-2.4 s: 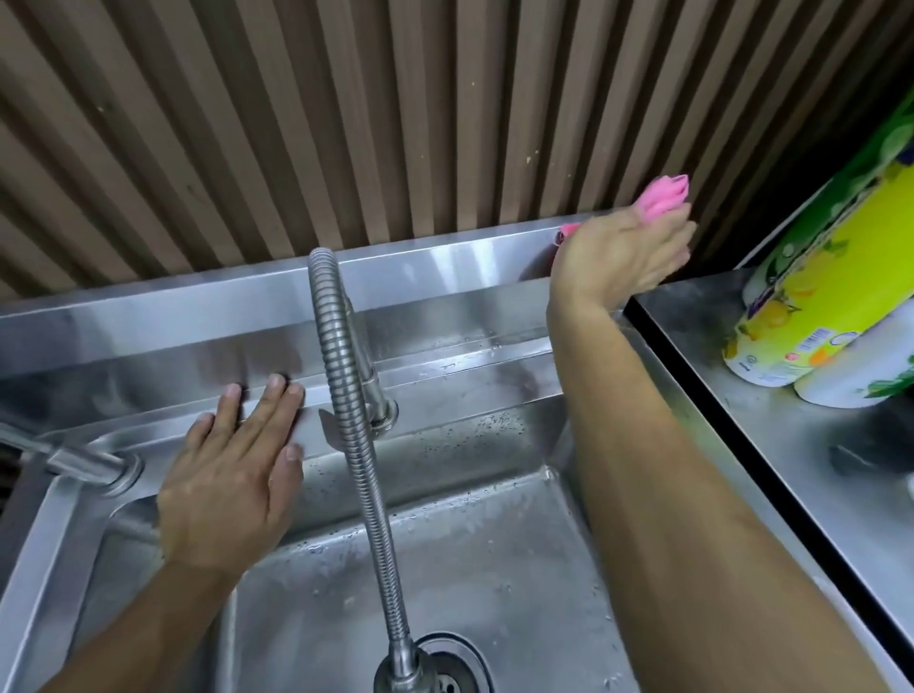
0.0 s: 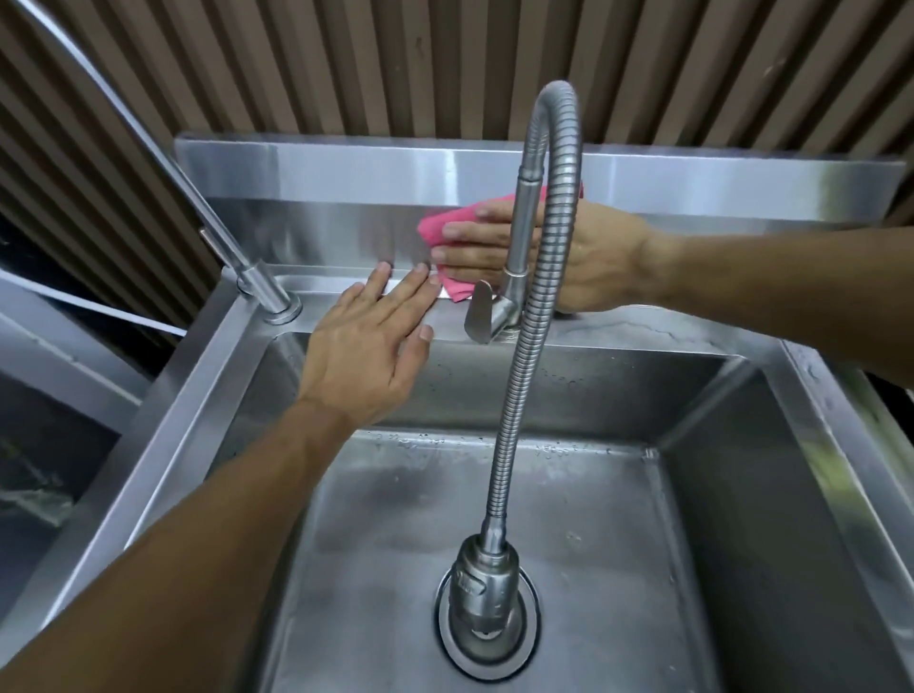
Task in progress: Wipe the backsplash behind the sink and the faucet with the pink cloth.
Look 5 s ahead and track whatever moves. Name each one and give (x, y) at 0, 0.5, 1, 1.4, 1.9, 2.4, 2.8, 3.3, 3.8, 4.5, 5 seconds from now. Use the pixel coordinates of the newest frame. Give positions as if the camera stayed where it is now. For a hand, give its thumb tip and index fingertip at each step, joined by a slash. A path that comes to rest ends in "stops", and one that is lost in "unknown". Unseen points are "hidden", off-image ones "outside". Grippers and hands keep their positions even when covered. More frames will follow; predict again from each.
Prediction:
pink cloth: hidden (594, 138) (766, 152) (833, 148) (612, 266) (617, 295) (564, 287) (643, 302) (655, 301) (701, 289) (705, 292)
left hand: (421, 325)/(429, 281) (420, 322)/(426, 279) (421, 322)/(425, 281) (425, 318)/(423, 276) (419, 321)/(424, 289) (418, 320)/(427, 278) (420, 319)/(423, 274) (420, 320)/(423, 279) (421, 320)/(422, 282) (425, 320)/(431, 283) (656, 342)/(636, 305)

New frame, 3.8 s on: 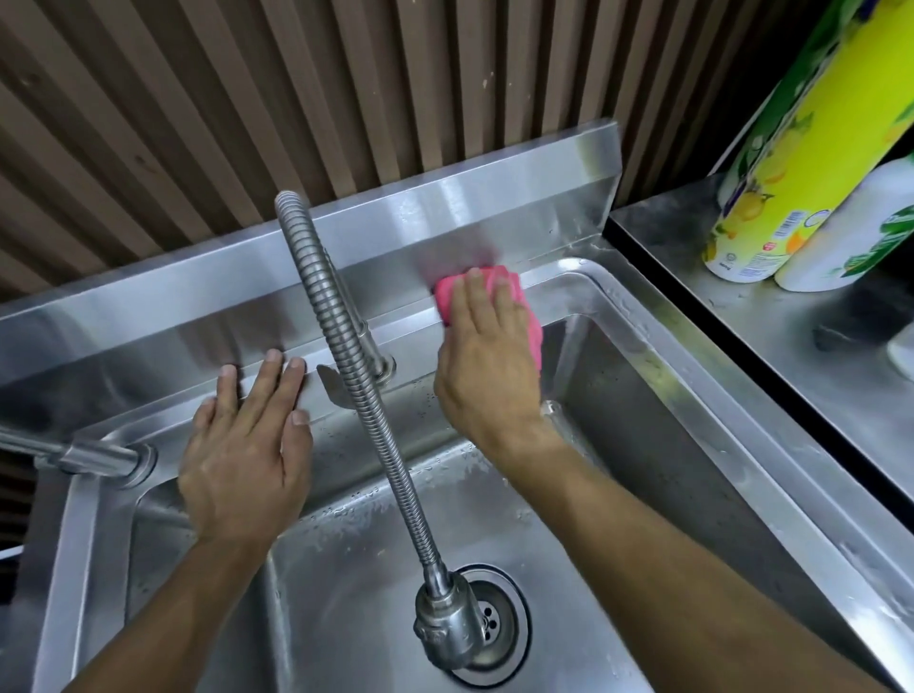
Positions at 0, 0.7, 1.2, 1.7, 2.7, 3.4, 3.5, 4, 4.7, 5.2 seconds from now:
pink cloth: (488, 300) (522, 272) (526, 272) (553, 260) (608, 207) (623, 300) (627, 311) (611, 270) (589, 256) (615, 256)
left hand: (290, 410)/(276, 368) (292, 411)/(285, 367) (503, 337)/(478, 306) (477, 329)/(452, 294) (478, 331)/(459, 295) (569, 292)/(575, 252) (576, 294)/(575, 252) (549, 315)/(548, 269) (524, 326)/(518, 274) (566, 299)/(583, 255)
right hand: (456, 331)/(466, 275) (518, 305)/(527, 261) (517, 304)/(519, 262) (538, 296)/(561, 238) (553, 256)/(631, 211) (612, 343)/(630, 290) (620, 370)/(635, 308) (612, 300)/(615, 270) (587, 281)/(596, 238) (588, 287)/(609, 256)

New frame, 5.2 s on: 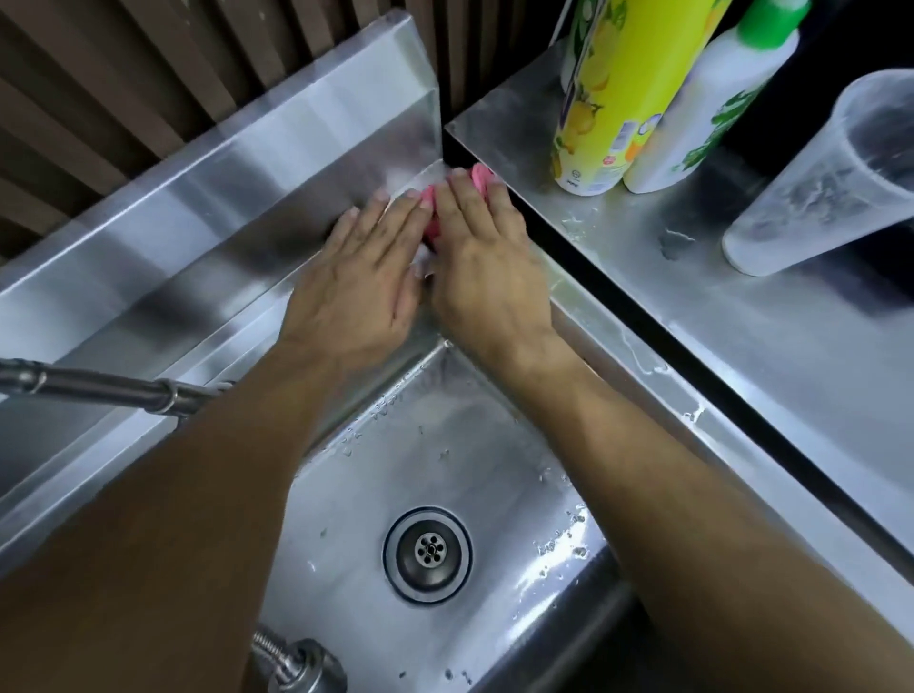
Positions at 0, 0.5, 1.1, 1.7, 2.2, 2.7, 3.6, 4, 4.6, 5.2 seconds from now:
pink cloth: (457, 197) (516, 263) (550, 292) (592, 315) (613, 358) (584, 343) (756, 521) (746, 509) (806, 557) (757, 505)
left hand: (415, 265)/(423, 202) (465, 245)/(480, 187) (454, 236)/(471, 179) (465, 249)/(479, 191) (499, 270)/(511, 208) (497, 272)/(511, 209) (591, 358)/(613, 294) (594, 361)/(613, 292) (665, 455)/(704, 390) (699, 486)/(721, 417)
right hand: (434, 247)/(454, 191) (516, 312)/(530, 248) (555, 329)/(570, 277) (581, 348)/(608, 291) (596, 397)/(626, 329) (573, 385)/(590, 321) (747, 573)/(776, 503) (750, 571)/(756, 489) (824, 612)/(818, 521) (774, 552)/(766, 471)

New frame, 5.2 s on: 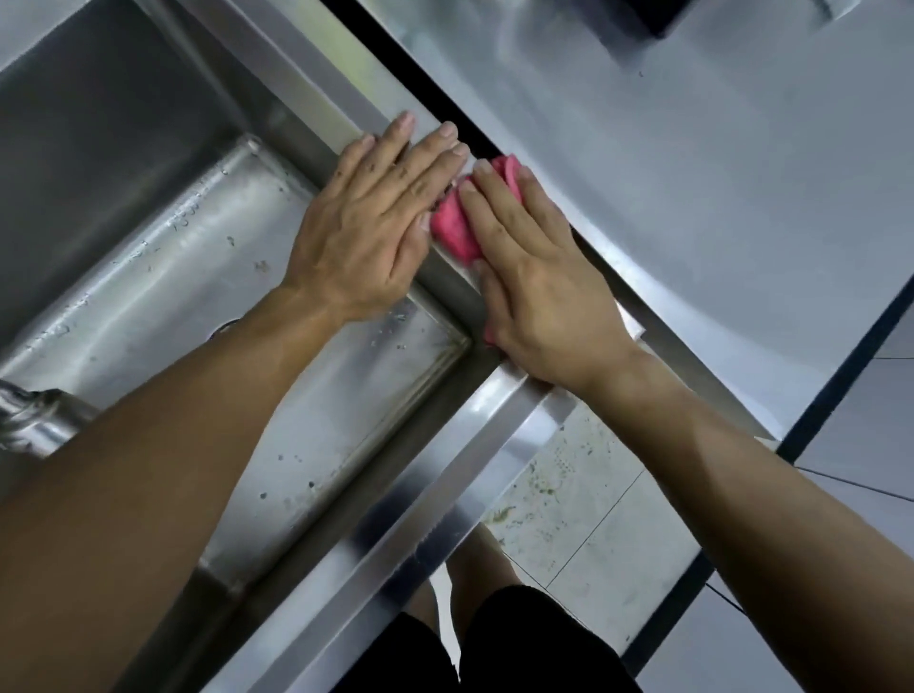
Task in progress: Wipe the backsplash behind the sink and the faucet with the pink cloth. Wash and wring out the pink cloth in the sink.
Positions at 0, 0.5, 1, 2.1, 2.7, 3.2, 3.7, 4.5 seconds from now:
pink cloth: (468, 214) (551, 324) (485, 423) (543, 339) (476, 374) (209, 384) (105, 371) (209, 437)
left hand: (424, 205)/(448, 137) (464, 238)/(483, 153) (491, 268)/(522, 199) (490, 270)/(513, 199) (404, 341)/(408, 271) outside outside (175, 467)/(162, 444)
right hand: (479, 253)/(481, 183) (548, 380)/(544, 314) (510, 471)/(484, 407) (562, 380)/(538, 323) (496, 393)/(455, 347) (212, 396)/(184, 354) (105, 376)/(72, 354) (200, 438)/(176, 431)

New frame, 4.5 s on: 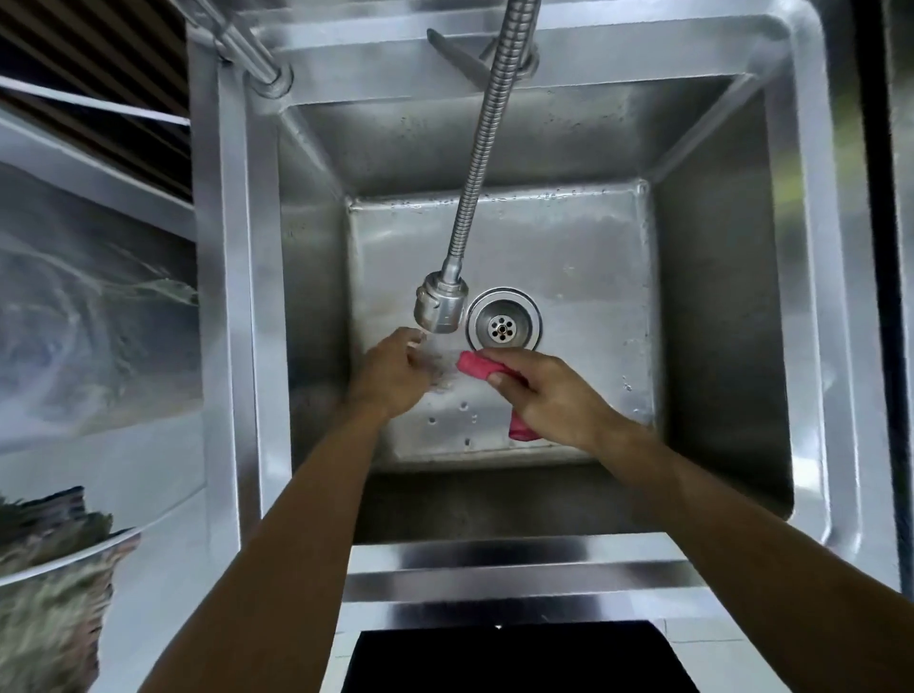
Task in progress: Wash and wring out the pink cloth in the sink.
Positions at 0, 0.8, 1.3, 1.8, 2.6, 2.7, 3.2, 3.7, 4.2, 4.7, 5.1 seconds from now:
pink cloth: (494, 377) (469, 365) (470, 367) (453, 367) (479, 392) (492, 388) (520, 325) (507, 290) (518, 300) (517, 356) (519, 372)
metal faucet lever handle: (457, 57) (457, 57) (457, 57) (457, 57) (457, 57) (457, 57) (457, 57) (457, 57) (482, 49) (493, 60) (493, 60)
left hand: (432, 365)/(430, 340) (450, 329)/(453, 330) (464, 338)/(460, 372) (448, 323)/(447, 351) (467, 342)/(462, 369) (484, 362)/(479, 365) (493, 310)/(501, 296) (491, 80)/(487, 114) (506, 84)/(478, 60) (487, 336)/(467, 324) (517, 375)/(510, 344)
right hand: (493, 375)/(475, 353) (492, 335)/(485, 338) (488, 338)/(492, 347) (467, 320)/(464, 337) (473, 392)/(491, 376) (510, 393)/(508, 365) (549, 334)/(526, 280) (543, 295)/(513, 248) (546, 303)/(531, 262) (529, 343)/(507, 316) (544, 383)/(530, 337)

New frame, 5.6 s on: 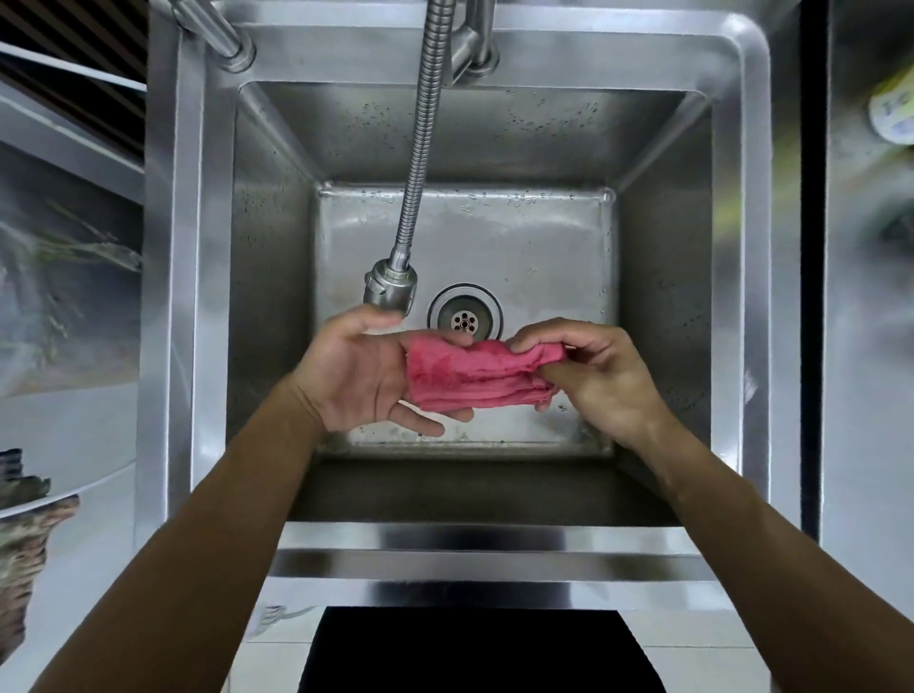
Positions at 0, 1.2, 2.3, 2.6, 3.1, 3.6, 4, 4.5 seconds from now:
pink cloth: (478, 373) (484, 366) (507, 370) (493, 359) (480, 354) (481, 366) (500, 377) (491, 389)
left hand: (423, 327)/(475, 352) (449, 344)/(460, 331) (464, 348)/(475, 335) (438, 332)/(458, 324) (454, 363)/(454, 360) (471, 395)/(467, 382) (469, 379)/(467, 367) (426, 360)/(455, 347)
right hand: (539, 372)/(510, 351) (491, 402)/(502, 395) (520, 354)/(487, 374) (480, 415)/(495, 397) (490, 372)/(486, 363) (486, 382)/(483, 337) (489, 371)/(486, 370) (482, 439)/(483, 424)

